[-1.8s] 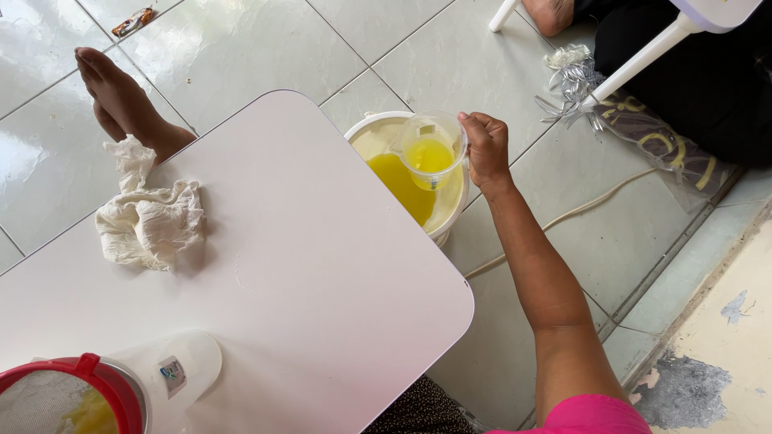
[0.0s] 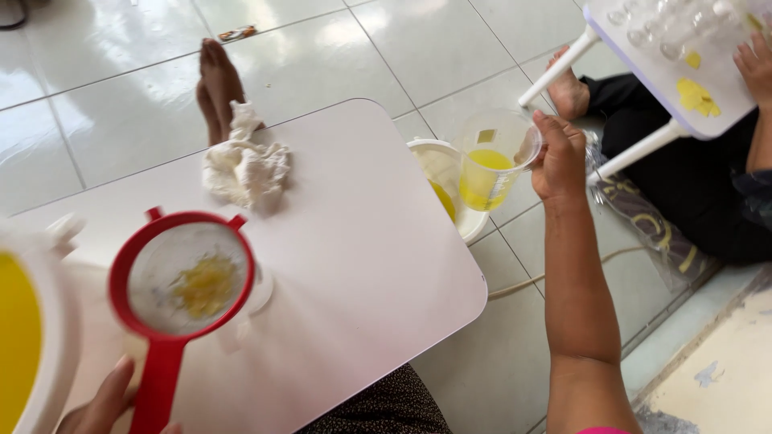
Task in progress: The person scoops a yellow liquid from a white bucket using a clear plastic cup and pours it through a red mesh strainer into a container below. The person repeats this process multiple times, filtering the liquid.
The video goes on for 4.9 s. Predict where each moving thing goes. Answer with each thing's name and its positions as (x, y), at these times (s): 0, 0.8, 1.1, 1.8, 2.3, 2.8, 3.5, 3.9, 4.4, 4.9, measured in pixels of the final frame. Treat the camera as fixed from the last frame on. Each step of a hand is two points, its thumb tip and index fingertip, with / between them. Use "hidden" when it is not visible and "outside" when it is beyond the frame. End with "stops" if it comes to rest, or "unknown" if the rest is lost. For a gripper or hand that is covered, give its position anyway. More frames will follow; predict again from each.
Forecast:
clear plastic measuring cup: (496, 159) (343, 125) (291, 174) (288, 201) (283, 206) (283, 209) (278, 210) (274, 215) (274, 220) (262, 226)
red mesh strainer: (181, 278) (187, 286) (200, 270) (211, 265) (211, 271) (212, 278) stops
left hand: (186, 425)/(147, 374) (213, 403)/(170, 344) (216, 390)/(188, 338) (214, 394)/(199, 328) (214, 397)/(197, 337) (218, 401)/(196, 346) stops
right hand: (541, 110)/(542, 128) (385, 28)/(419, 54) (305, 95)/(346, 113) (272, 146)/(318, 150) (259, 156)/(313, 153) (267, 159)/(316, 160) (261, 160)/(313, 159) (258, 167)/(305, 165) (254, 171)/(301, 171) (241, 177)/(292, 176)

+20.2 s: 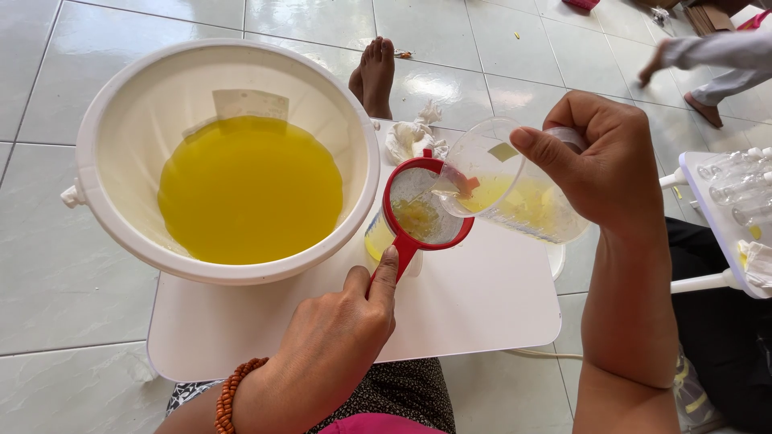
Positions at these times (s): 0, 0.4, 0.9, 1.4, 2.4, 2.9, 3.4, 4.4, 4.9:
left hand: (366, 304)/(385, 247) (369, 304)/(387, 248) (368, 306)/(386, 250) (368, 305)/(388, 248) (366, 306)/(388, 247) (368, 307)/(389, 247) (365, 305)/(387, 246) (374, 312)/(386, 243) (379, 332)/(362, 258)
right hand: (513, 136)/(550, 149) (513, 138)/(549, 150) (512, 137)/(547, 147) (512, 138)/(548, 148) (513, 133)/(549, 143) (511, 136)/(545, 142) (509, 136)/(544, 143) (500, 144)/(537, 150) (499, 144)/(536, 150)

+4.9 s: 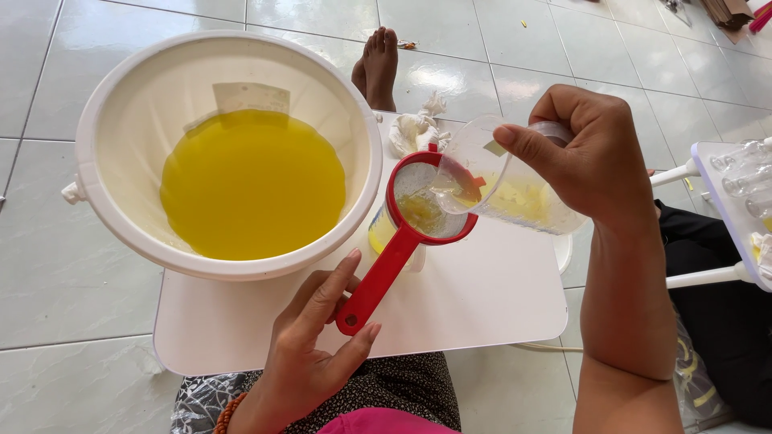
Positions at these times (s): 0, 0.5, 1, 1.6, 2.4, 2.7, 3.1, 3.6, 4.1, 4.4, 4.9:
left hand: (376, 328)/(359, 254) (367, 324)/(358, 277) (365, 325)/(358, 280) (368, 327)/(359, 279) (366, 327)/(359, 280) (367, 326)/(360, 280) (366, 325)/(359, 279) (365, 324)/(358, 278) (361, 324)/(356, 280) stops

